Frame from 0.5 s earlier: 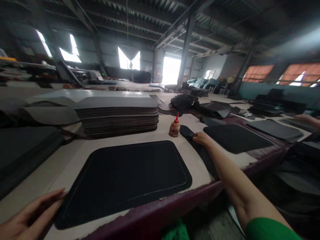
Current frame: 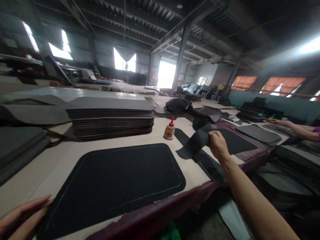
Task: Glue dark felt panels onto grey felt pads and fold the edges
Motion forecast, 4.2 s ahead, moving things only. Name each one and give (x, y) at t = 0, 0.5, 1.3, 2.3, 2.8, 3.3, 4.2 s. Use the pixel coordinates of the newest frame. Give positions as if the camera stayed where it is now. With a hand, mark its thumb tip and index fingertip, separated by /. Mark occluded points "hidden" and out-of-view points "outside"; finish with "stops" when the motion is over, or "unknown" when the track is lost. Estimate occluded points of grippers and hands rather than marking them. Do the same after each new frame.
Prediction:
long dark felt strip: (199, 140) (203, 126) (159, 160) (143, 147) (128, 172) (128, 166) (118, 178)
right hand: (209, 132)/(211, 134) (209, 125)/(212, 119) (170, 157)/(174, 137) (159, 93)/(127, 102) (169, 182)/(164, 174) (175, 159)/(174, 159) (175, 161)/(182, 166)

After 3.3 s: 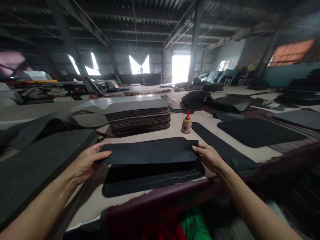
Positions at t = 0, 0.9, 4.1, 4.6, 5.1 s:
long dark felt strip: (150, 152) (144, 161) (159, 178) stops
left hand: (113, 153)/(111, 145) (106, 163)/(100, 165) (107, 182)/(103, 187) (106, 184)/(104, 187) (152, 204)/(150, 175)
right hand: (190, 147)/(189, 148) (190, 150)/(198, 154) unknown

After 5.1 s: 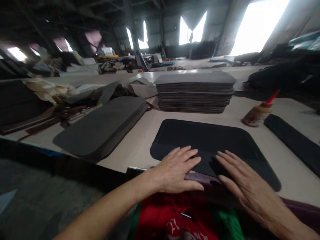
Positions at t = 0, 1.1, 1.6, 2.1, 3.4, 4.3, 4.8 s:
glue bottle with red nozzle: (257, 115) (257, 115) hidden hidden (168, 143) (168, 141) (204, 143)
long dark felt strip: (209, 165) (203, 162) stops
left hand: (197, 186)/(196, 157) (150, 165)/(155, 154) (146, 155)/(148, 156) (150, 160)/(154, 157) stops
right hand: (225, 178)/(219, 159) (288, 135)/(289, 129) unknown

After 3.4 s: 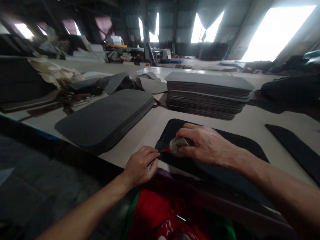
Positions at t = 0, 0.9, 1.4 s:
glue bottle with red nozzle: (178, 145) (179, 143) (219, 152)
right hand: (180, 147)/(180, 144) (182, 146)/(183, 144) (225, 152)/(220, 149)

